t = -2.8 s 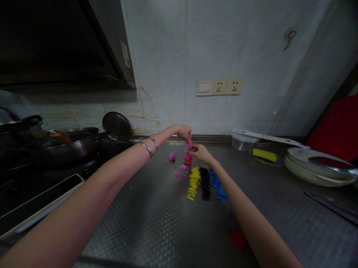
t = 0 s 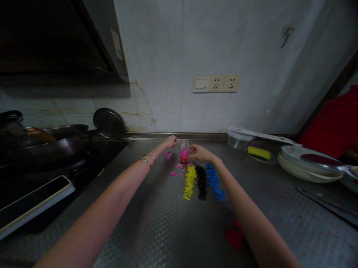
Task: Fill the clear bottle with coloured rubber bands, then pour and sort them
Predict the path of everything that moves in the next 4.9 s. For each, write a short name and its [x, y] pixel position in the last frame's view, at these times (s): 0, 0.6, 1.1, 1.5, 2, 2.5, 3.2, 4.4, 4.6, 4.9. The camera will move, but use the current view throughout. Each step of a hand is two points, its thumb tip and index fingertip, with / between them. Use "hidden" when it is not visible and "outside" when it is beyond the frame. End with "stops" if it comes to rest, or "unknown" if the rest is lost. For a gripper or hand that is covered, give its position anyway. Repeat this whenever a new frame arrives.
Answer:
small bunch of pink rubber bands: [175, 174] [175, 174] [175, 174] [175, 174] [175, 174] [175, 174] [175, 174] [175, 171] [176, 168] [177, 166]
left hand: [178, 144]/[177, 146] [180, 140]/[181, 142] [183, 141]/[184, 142] [183, 141]/[184, 142] [171, 143]/[175, 141] [171, 172]/[171, 170] [171, 176]/[170, 174] [170, 175]/[171, 176] [171, 170]/[172, 172] [175, 167]/[176, 169]
right hand: [190, 158]/[188, 150] [191, 165]/[189, 163] [194, 159]/[193, 157] [196, 141]/[197, 138] [189, 140]/[186, 137] [189, 140]/[185, 137] [181, 176]/[176, 169] [181, 174]/[176, 171] [180, 172]/[176, 169] [178, 170]/[175, 166]

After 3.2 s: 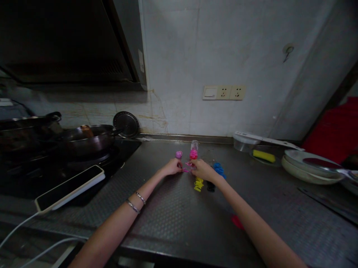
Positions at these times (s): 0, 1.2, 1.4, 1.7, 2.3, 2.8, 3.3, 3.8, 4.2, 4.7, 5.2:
small bunch of pink rubber bands: [186, 170] [186, 168] [187, 165] [189, 163] [188, 163] [188, 164] [194, 155] [197, 139] [195, 140] hidden hidden
left hand: [184, 171]/[183, 170] [183, 170]/[183, 171] [183, 166]/[184, 167] [188, 162]/[188, 165] [189, 163]/[189, 165] [187, 164]/[188, 165] [184, 166]/[185, 166] [183, 166]/[185, 166] [183, 167]/[185, 166] [183, 166]/[185, 166] [183, 163]/[184, 162]
right hand: [193, 170]/[188, 165] [193, 169]/[188, 167] [192, 168]/[188, 165] [190, 166]/[187, 162] [189, 164]/[189, 163] [190, 164]/[189, 163] [195, 156]/[195, 155] [198, 139]/[196, 138] [196, 139]/[194, 139] [197, 139]/[194, 139] [202, 145]/[200, 145]

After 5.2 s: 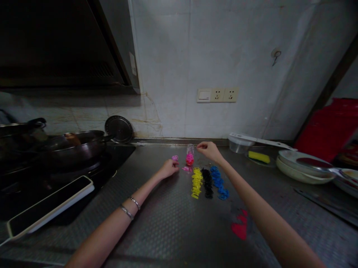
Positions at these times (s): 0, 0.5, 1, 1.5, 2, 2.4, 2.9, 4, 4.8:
few pink rubber bands: [186, 169] [187, 168] [188, 168] [189, 141] [192, 144] hidden hidden hidden hidden
left hand: [179, 169]/[180, 167] [186, 169]/[187, 168] [187, 169]/[186, 171] [190, 142]/[186, 145] [193, 145]/[191, 145] [188, 140]/[190, 138] [185, 157]/[186, 149] [181, 167]/[181, 159] [178, 167]/[180, 161]
right hand: [198, 150]/[196, 150] [192, 169]/[192, 169] [193, 170]/[193, 171] [194, 170]/[194, 171] [193, 170]/[192, 169] [195, 163]/[193, 164] [195, 144]/[194, 144] [197, 197]/[197, 187] [196, 190]/[200, 185]

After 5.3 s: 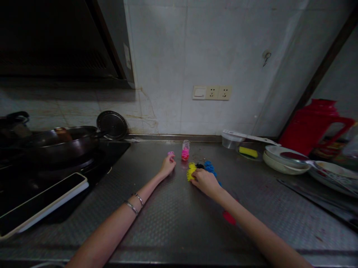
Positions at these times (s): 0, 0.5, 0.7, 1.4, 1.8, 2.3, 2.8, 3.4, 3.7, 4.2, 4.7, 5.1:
bunch of yellow rubber bands: [192, 177] [191, 177] [191, 177] [192, 161] [186, 138] [184, 141] [185, 142] [185, 141] [186, 142] [186, 146] stops
left hand: [174, 163]/[176, 157] [187, 156]/[179, 145] [191, 153]/[184, 144] [189, 155]/[187, 152] stops
right hand: [192, 180]/[194, 180] [193, 179]/[193, 180] [193, 179]/[193, 180] [194, 162]/[193, 161] [189, 138]/[188, 138] [188, 142]/[187, 140] [188, 142]/[187, 142] [189, 141]/[188, 140] [189, 139]/[187, 139] [183, 136]/[184, 140] [188, 137]/[190, 140] [192, 173]/[193, 167]

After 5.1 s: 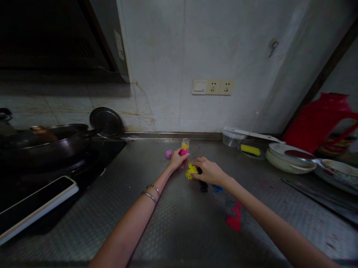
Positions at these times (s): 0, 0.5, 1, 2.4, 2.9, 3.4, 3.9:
bunch of yellow rubber bands: [191, 171] [190, 171] [190, 171] [184, 140] stops
right hand: [192, 175]/[192, 168] [191, 176]/[193, 172] [192, 174]/[191, 172] [187, 140]/[185, 140] [188, 139]/[186, 140] [187, 138]/[184, 138] [185, 133]/[187, 138]

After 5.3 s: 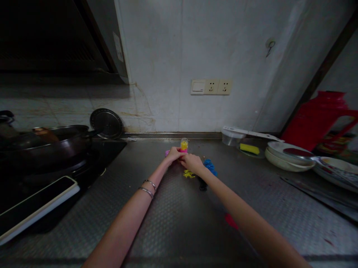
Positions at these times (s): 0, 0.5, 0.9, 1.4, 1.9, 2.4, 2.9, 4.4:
right hand: [182, 162]/[182, 161] [180, 161]/[181, 160] [186, 162]/[186, 163] [193, 172]/[192, 169] [193, 173]/[191, 172] [191, 172]/[192, 175] [191, 179]/[193, 175] [189, 168]/[190, 169]

